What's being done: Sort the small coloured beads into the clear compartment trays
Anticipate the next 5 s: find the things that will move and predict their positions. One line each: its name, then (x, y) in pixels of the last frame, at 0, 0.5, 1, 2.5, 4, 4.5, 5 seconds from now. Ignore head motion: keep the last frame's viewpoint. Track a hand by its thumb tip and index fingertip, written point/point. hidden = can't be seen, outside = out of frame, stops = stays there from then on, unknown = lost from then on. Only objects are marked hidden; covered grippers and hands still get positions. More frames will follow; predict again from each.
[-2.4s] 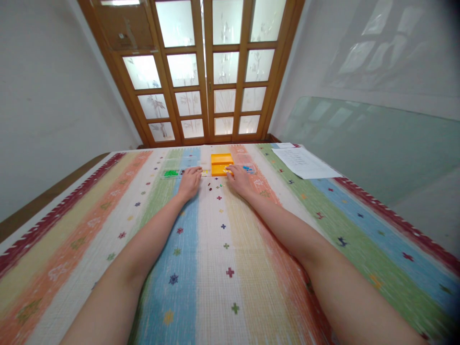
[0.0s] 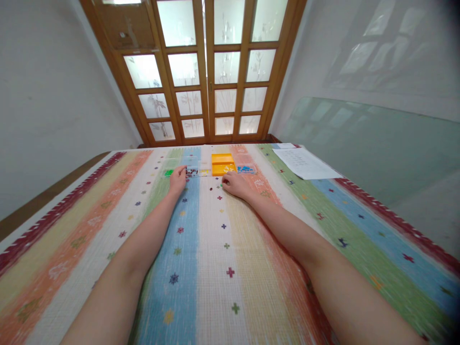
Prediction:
right hand: (225, 184)/(224, 185) (225, 184)/(223, 185) (230, 176)/(226, 175) (227, 177)/(223, 174) (228, 177)/(225, 178) (231, 172)/(228, 166) (228, 174)/(224, 169)

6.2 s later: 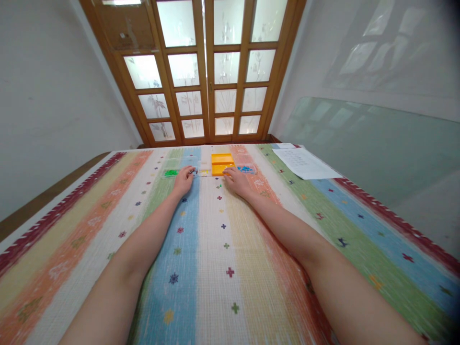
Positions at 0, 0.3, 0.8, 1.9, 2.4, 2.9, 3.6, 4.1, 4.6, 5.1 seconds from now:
left hand: (193, 174)/(197, 169) (216, 192)/(221, 190) (221, 195)/(224, 188) (213, 184)/(217, 185) (192, 170)/(201, 171) (165, 166)/(173, 166) (169, 167)/(175, 166) (199, 174)/(203, 174) (209, 182)/(212, 179) (211, 184)/(213, 180)
right hand: (226, 176)/(222, 175) (227, 176)/(222, 175) (227, 176)/(222, 175) (226, 176)/(222, 176) (226, 176)/(222, 177) (226, 176)/(222, 177) (226, 177)/(222, 177) (243, 164)/(239, 163) (247, 157)/(247, 153) (243, 168)/(242, 164)

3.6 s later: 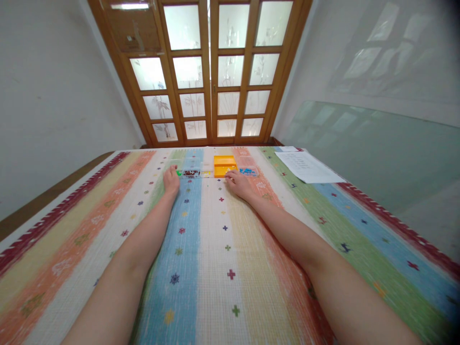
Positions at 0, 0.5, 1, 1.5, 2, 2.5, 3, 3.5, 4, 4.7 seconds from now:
left hand: (171, 167)/(178, 167) (201, 175)/(205, 175) (211, 183)/(214, 181) (213, 186)/(215, 181) (214, 190)/(217, 184) (220, 197)/(221, 186) (220, 196)/(221, 186) (220, 195)/(221, 186) (219, 195)/(221, 186) (220, 191)/(221, 183)
right hand: (228, 179)/(224, 179) (245, 167)/(241, 166) (250, 160)/(249, 156) (246, 171)/(244, 166) (242, 178)/(242, 169) (242, 177)/(242, 169) (242, 173)/(242, 170) (233, 161)/(236, 159) unknown

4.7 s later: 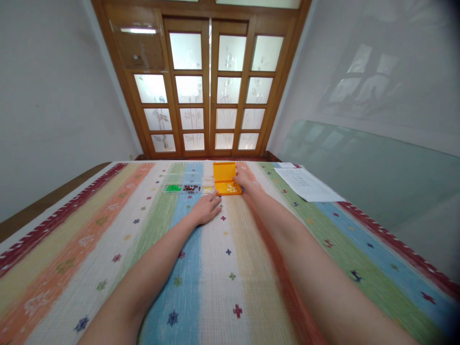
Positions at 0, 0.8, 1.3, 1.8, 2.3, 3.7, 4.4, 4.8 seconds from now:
left hand: (221, 209)/(222, 200) (216, 204)/(219, 199) (209, 192)/(212, 181) (208, 197)/(212, 189) (209, 197)/(212, 192) (204, 195)/(208, 186) (209, 202)/(209, 202) (201, 201)/(201, 202)
right hand: (233, 177)/(233, 170) (228, 198)/(222, 188) stops

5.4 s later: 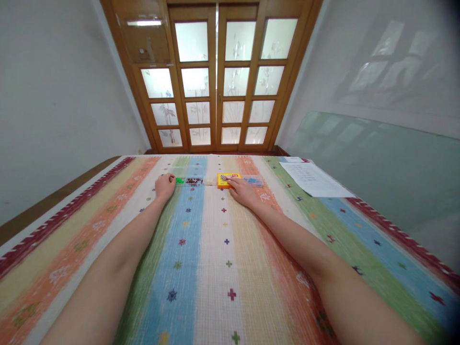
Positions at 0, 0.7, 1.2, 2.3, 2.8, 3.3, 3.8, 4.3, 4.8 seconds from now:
yellow hinged plastic case: (229, 180) (229, 180) (229, 180) (230, 179) (233, 179) (251, 175) (258, 173) (262, 174) (262, 174)
clear box of green beads: (179, 180) (177, 180) (176, 180) (178, 180) (181, 179) (205, 177) (211, 175) stops
clear box of dark beads: (194, 180) (196, 178) (195, 181) (193, 181) (198, 180) (218, 177) (225, 175) stops
small clear box of yellow beads: (211, 181) (211, 181) (211, 181) (211, 181) (214, 180) (233, 177) (240, 175) stops
clear box of blue beads: (252, 180) (252, 180) (252, 180) (255, 179) (257, 178) (276, 176) (282, 174) stops
left hand: (174, 178)/(175, 179) (192, 176)/(191, 170) (199, 191)/(199, 179) (182, 181)/(176, 174) (188, 181)/(184, 176) (211, 181)/(204, 172) (213, 183)/(207, 170) (212, 188)/(210, 177) (215, 206)/(215, 193)
right hand: (231, 189)/(226, 182) (232, 189)/(226, 182) (232, 190)/(226, 182) (237, 186)/(238, 179) (240, 185)/(241, 178) (260, 183)/(260, 175) (265, 181)/(264, 173) (240, 191)/(238, 183) (222, 205)/(220, 195)

